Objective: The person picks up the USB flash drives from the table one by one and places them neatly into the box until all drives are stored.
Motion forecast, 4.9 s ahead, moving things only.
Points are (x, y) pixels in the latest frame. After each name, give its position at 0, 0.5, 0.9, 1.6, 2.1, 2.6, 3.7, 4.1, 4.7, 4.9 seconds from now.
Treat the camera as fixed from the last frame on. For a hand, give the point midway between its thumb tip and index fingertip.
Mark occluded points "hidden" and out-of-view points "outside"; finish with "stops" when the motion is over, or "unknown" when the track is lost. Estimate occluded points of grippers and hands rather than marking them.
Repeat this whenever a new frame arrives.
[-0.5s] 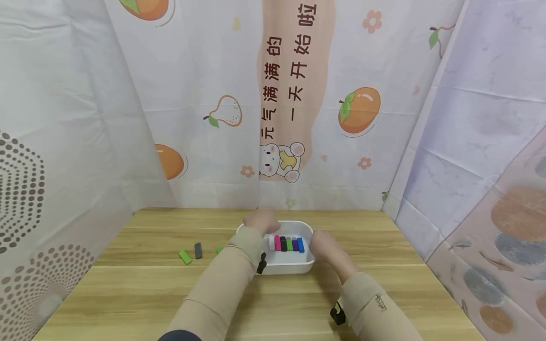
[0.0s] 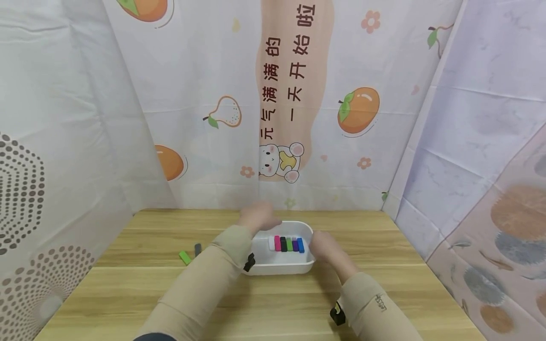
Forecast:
left hand: (273, 224) (262, 221) (248, 219) (227, 216) (211, 218) (199, 222) (183, 241) (183, 248) (177, 256) (177, 259)

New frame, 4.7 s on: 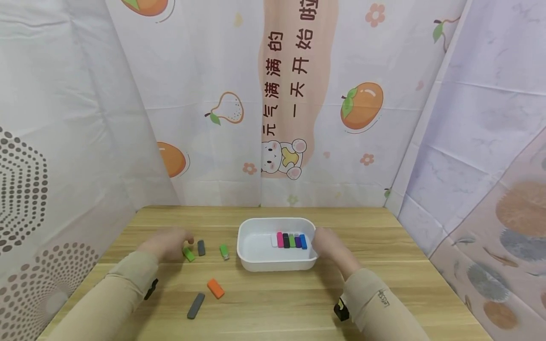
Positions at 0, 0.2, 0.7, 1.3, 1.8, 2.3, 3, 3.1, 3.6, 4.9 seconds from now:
lime green capped USB flash drive: (189, 254) (189, 254) (189, 255) (189, 255) (189, 256) (191, 253) (198, 241) (200, 238) (209, 233) (241, 223)
left hand: (180, 253) (180, 255) (179, 258) (178, 257) (178, 259) (180, 258) (190, 247) (193, 245) (203, 240) (235, 229)

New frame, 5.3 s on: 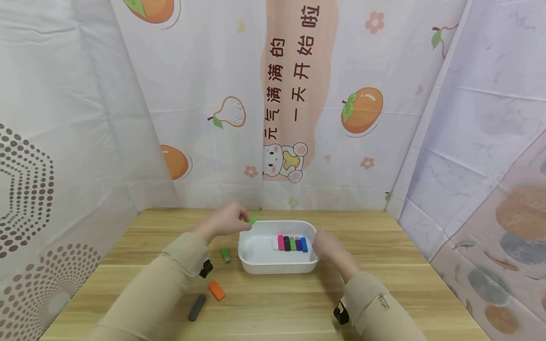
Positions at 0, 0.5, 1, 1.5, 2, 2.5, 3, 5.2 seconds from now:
lime green capped USB flash drive: (253, 220) (259, 215) (260, 217) (263, 224) (264, 232) (268, 237) hidden (270, 242)
left hand: (246, 228) (251, 228) (260, 226) (262, 225) (264, 233) (267, 237) stops

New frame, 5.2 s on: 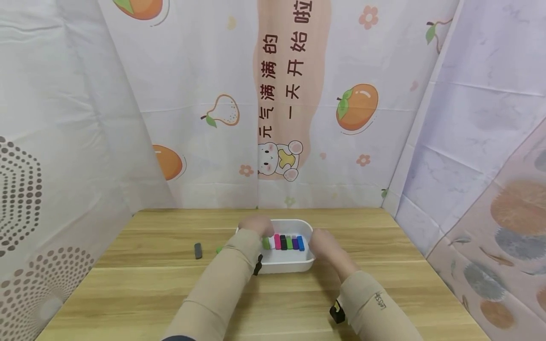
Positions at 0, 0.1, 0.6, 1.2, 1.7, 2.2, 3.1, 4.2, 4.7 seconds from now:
left hand: (266, 235) (266, 234) (260, 229) (248, 224) (227, 227) (218, 223) (200, 225) (197, 241) (194, 248)

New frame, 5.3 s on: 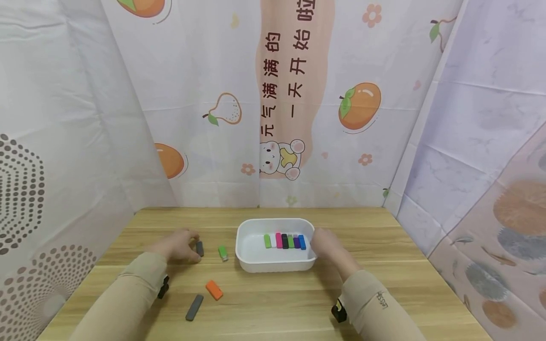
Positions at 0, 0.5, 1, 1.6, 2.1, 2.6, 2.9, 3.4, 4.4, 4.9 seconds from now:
short gray USB flash drive: (200, 248) (200, 248) (200, 249) (199, 248) (198, 248) (199, 245) (199, 242) (202, 233) (207, 221) (220, 221)
left hand: (195, 252) (195, 254) (194, 255) (194, 256) (193, 255) (194, 251) (195, 247) (199, 238) (203, 226) (216, 226)

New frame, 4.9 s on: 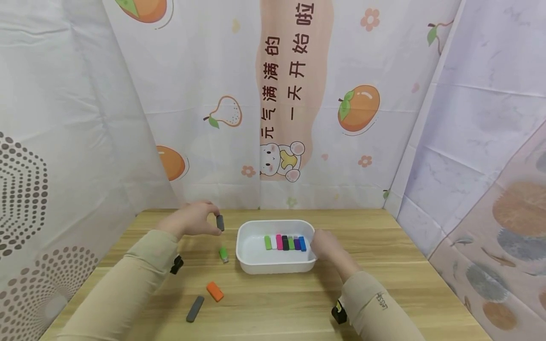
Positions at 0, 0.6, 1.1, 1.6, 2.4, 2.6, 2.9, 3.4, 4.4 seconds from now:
short gray USB flash drive: (220, 223) (235, 225) (246, 226) (253, 227) (260, 236) (260, 237) (261, 241) stops
left hand: (216, 228) (232, 230) (242, 231) (250, 233) (257, 241) (257, 242) (257, 246) stops

